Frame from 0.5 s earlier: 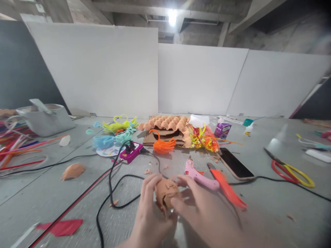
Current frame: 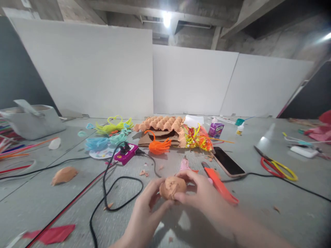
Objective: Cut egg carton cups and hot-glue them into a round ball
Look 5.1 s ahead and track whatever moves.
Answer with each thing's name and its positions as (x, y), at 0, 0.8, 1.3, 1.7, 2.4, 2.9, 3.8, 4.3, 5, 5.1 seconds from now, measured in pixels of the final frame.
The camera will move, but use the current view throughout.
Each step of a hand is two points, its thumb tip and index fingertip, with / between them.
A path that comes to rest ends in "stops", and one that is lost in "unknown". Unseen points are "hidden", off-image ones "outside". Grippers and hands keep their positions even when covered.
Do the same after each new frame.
left hand: (171, 200)/(171, 183) (166, 197)/(166, 177) (172, 199)/(173, 180) (169, 197)/(175, 182) (170, 192)/(176, 180) (175, 194)/(174, 184) (173, 190)/(168, 178) (178, 195)/(169, 197) (179, 205)/(167, 206) (180, 205)/(167, 205)
right hand: (177, 197)/(174, 181) (180, 191)/(173, 176) (177, 192)/(172, 183) (176, 189)/(172, 182) (174, 193)/(172, 179) (179, 176)/(170, 178) (176, 192)/(173, 195) (177, 194)/(175, 196) (179, 201)/(176, 185) (177, 204)/(176, 187)

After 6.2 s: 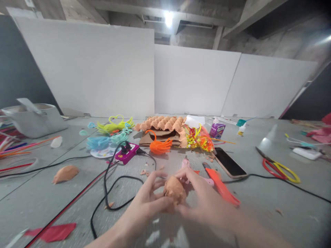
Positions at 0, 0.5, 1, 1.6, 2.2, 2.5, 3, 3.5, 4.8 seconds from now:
tan egg carton ball: (175, 191) (177, 187) (175, 187) (172, 191) (172, 189) (170, 184) (165, 183) (166, 186) (167, 187)
left hand: (177, 198)/(168, 176) (175, 194)/(168, 192) (172, 194)/(178, 200) (164, 189)/(168, 199) (162, 188)/(167, 200) (164, 189)/(165, 185) (171, 193)/(165, 172) (172, 189)/(167, 176) (174, 193)/(169, 179)
right hand: (176, 207)/(174, 188) (174, 199)/(176, 177) (173, 195)/(169, 180) (171, 199)/(168, 187) (174, 197)/(170, 185) (175, 193)/(175, 183) (176, 200)/(178, 186) (173, 195)/(177, 198) (179, 194)/(182, 196)

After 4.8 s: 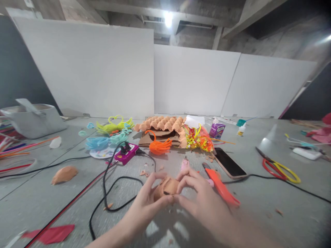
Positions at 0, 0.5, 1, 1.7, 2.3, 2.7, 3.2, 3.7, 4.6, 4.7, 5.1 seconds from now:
tan egg carton ball: (166, 188) (170, 189) (170, 189) (164, 180) (165, 181) (169, 188) (171, 191) stops
pink hot glue gun: (186, 169) (186, 169) (186, 169) (188, 174) (205, 162) (209, 169) (206, 176) (207, 182) (208, 194) (209, 191) (209, 183)
left hand: (173, 194)/(168, 180) (169, 195)/(171, 185) (173, 204)/(167, 180) (164, 190)/(160, 172) (166, 191)/(163, 171) (169, 198)/(168, 179) (172, 203)/(172, 183) stops
right hand: (178, 195)/(182, 197) (179, 185)/(177, 189) (177, 195)/(173, 187) (200, 184)/(197, 179) (204, 166)/(205, 169) (202, 183)/(202, 184) (205, 191)/(195, 187) unknown

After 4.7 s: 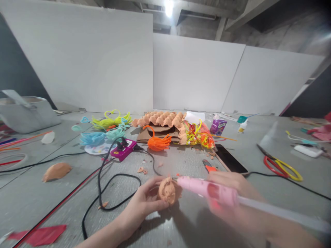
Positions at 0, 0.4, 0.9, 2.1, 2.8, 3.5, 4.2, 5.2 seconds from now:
tan egg carton ball: (170, 191) (170, 192) (171, 193) (170, 195) (165, 184) (161, 186) (166, 197) (174, 198)
pink hot glue gun: (213, 193) (212, 183) (212, 183) hidden (206, 174) (196, 180) (197, 184) (197, 184)
left hand: (171, 204)/(171, 182) (172, 205)/(170, 182) (171, 207)/(170, 183) (173, 210)/(173, 186) (167, 196)/(161, 171) (159, 199)/(159, 178) (161, 210)/(161, 190) (175, 204)/(171, 190)
right hand: (211, 193)/(221, 203) (208, 193)/(202, 191) (207, 197)/(191, 190) unknown

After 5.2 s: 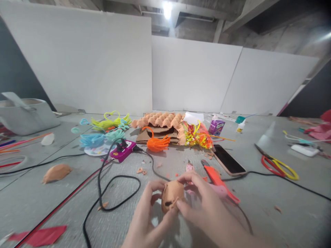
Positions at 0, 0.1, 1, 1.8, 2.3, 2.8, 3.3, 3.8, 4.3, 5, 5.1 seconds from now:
tan egg carton ball: (173, 197) (173, 197) (172, 200) (170, 199) (171, 200) (173, 198) (173, 198) (172, 188) (173, 190) stops
left hand: (173, 203)/(170, 190) (174, 204)/(170, 190) (169, 210)/(165, 188) (166, 209)/(165, 187) (167, 210)/(168, 188) (174, 201)/(168, 186) (176, 203)/(168, 187) (171, 201)/(164, 176) (169, 201)/(160, 177) (168, 201)/(165, 180) (169, 201)/(170, 180)
right hand: (183, 201)/(179, 184) (183, 201)/(179, 181) (184, 208)/(179, 179) (181, 208)/(177, 188) (181, 208)/(179, 189) (183, 199)/(178, 186) (182, 202)/(179, 186) (180, 197)/(178, 179) (178, 199)/(178, 179) (176, 195)/(178, 181) (176, 196)/(177, 181)

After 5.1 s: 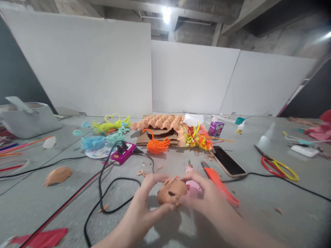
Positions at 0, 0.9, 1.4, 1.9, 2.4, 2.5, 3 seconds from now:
left hand: (169, 203)/(170, 182) (172, 209)/(169, 181) (161, 201)/(166, 182) (164, 205)/(168, 191) (166, 203)/(169, 206) (166, 204)/(171, 204) (164, 208)/(172, 214)
right hand: (176, 197)/(177, 183) (176, 200)/(178, 185) (177, 202)/(177, 182) (178, 198)/(176, 184) (189, 206)/(175, 192) (190, 206)/(175, 192) (187, 206)/(174, 195)

